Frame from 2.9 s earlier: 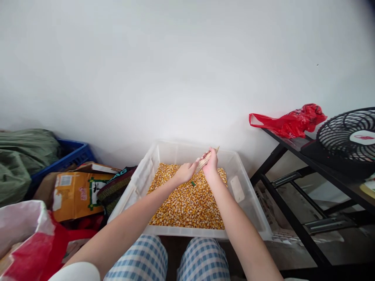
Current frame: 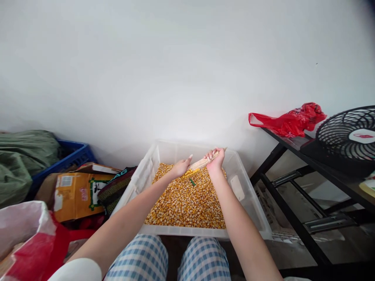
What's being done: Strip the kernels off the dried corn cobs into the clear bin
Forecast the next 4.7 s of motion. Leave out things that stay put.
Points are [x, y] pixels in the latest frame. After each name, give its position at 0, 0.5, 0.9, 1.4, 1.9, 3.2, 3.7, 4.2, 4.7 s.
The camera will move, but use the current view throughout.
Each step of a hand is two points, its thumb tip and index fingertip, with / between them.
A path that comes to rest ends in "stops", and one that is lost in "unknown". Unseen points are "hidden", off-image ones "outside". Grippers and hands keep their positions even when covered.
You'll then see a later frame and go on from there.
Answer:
dried corn cob: [202, 162] [199, 164] [206, 161] [206, 161] [206, 163] [204, 163] [207, 161] [203, 158] [179, 162]
left hand: [193, 156]/[188, 171] [186, 154]/[188, 171] [196, 160]/[197, 166] [191, 154]/[195, 163] [200, 168]/[197, 171] [190, 156]/[192, 164] [198, 162]/[196, 163] [193, 154]/[193, 154] [177, 142]/[184, 146]
right hand: [218, 148]/[216, 155] [215, 148]/[214, 155] [227, 151]/[225, 156] [227, 151]/[224, 156] [226, 152]/[224, 157] [224, 155]/[221, 159] [228, 155]/[225, 159] [223, 155]/[220, 157] [195, 147]/[190, 148]

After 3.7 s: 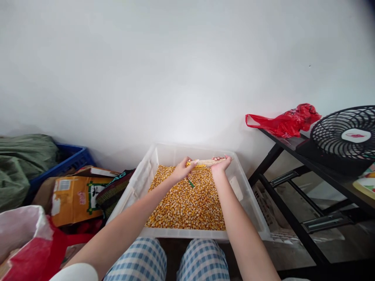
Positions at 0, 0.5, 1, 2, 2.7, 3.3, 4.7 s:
dried corn cob: [205, 162] [201, 159] [177, 164] [181, 175] [181, 171] stops
left hand: [196, 163]/[194, 165] [191, 156]/[191, 155] [174, 144]/[182, 148] [186, 153]/[194, 155] [183, 151]/[191, 154] [187, 153]/[192, 154] [178, 147]/[195, 155]
right hand: [226, 156]/[223, 160] [221, 156]/[218, 158] [193, 149]/[188, 149] [189, 153]/[188, 153] [189, 151]/[186, 146] [193, 149]/[188, 150] [190, 150]/[189, 147]

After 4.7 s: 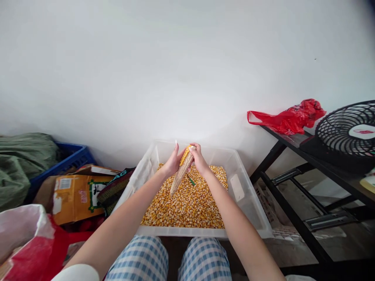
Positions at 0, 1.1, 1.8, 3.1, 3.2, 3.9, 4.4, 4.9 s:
dried corn cob: [182, 169] [188, 166] [196, 168] [194, 168] stops
left hand: [178, 145]/[196, 153] [197, 169]/[192, 174] [199, 174]/[201, 172] [195, 173]/[194, 174] [197, 175]/[197, 176] [198, 174]/[197, 174] [203, 177]/[200, 177] [198, 171]/[194, 171]
right hand: [191, 148]/[190, 145] [199, 146]/[204, 143] [218, 145]/[206, 148] [224, 147]/[214, 153] [224, 146]/[213, 152] unknown

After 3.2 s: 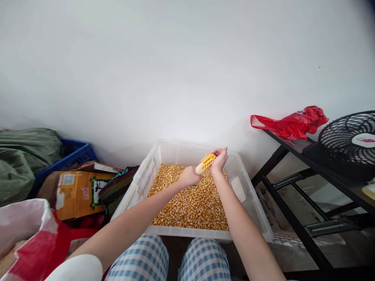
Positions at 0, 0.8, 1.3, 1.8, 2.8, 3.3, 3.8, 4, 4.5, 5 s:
dried corn cob: [198, 169] [198, 169] [198, 171] [196, 169] [196, 168] [196, 170] [195, 169] [190, 169] [184, 169] [186, 169]
left hand: [200, 176]/[199, 177] [200, 175]/[199, 175] [206, 178]/[203, 178] [200, 172]/[197, 172] [201, 173]/[197, 169] [200, 175]/[200, 176] [196, 173]/[195, 171] [196, 172]/[194, 172] [191, 172]/[188, 173] [190, 176]/[189, 176]

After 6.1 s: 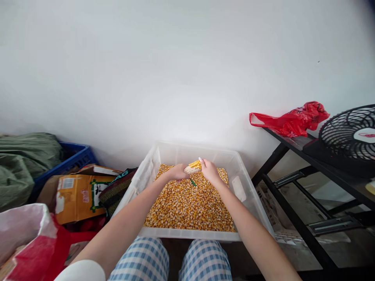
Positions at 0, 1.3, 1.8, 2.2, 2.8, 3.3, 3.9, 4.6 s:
right hand: [200, 159]/[200, 166] [200, 160]/[197, 155] [201, 159]/[196, 154] [201, 158]/[196, 158] [202, 159]/[198, 154] [200, 158]/[198, 155] [201, 158]/[197, 158] [196, 161]/[198, 154]

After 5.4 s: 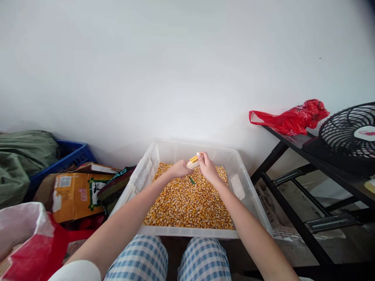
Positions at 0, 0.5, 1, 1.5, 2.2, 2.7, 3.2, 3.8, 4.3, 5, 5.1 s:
left hand: [191, 172]/[191, 172] [192, 172]/[190, 173] [191, 171]/[191, 169] [190, 168]/[188, 165] [188, 167]/[186, 164] [188, 168]/[188, 163] [189, 169]/[186, 167] [191, 170]/[189, 168] stops

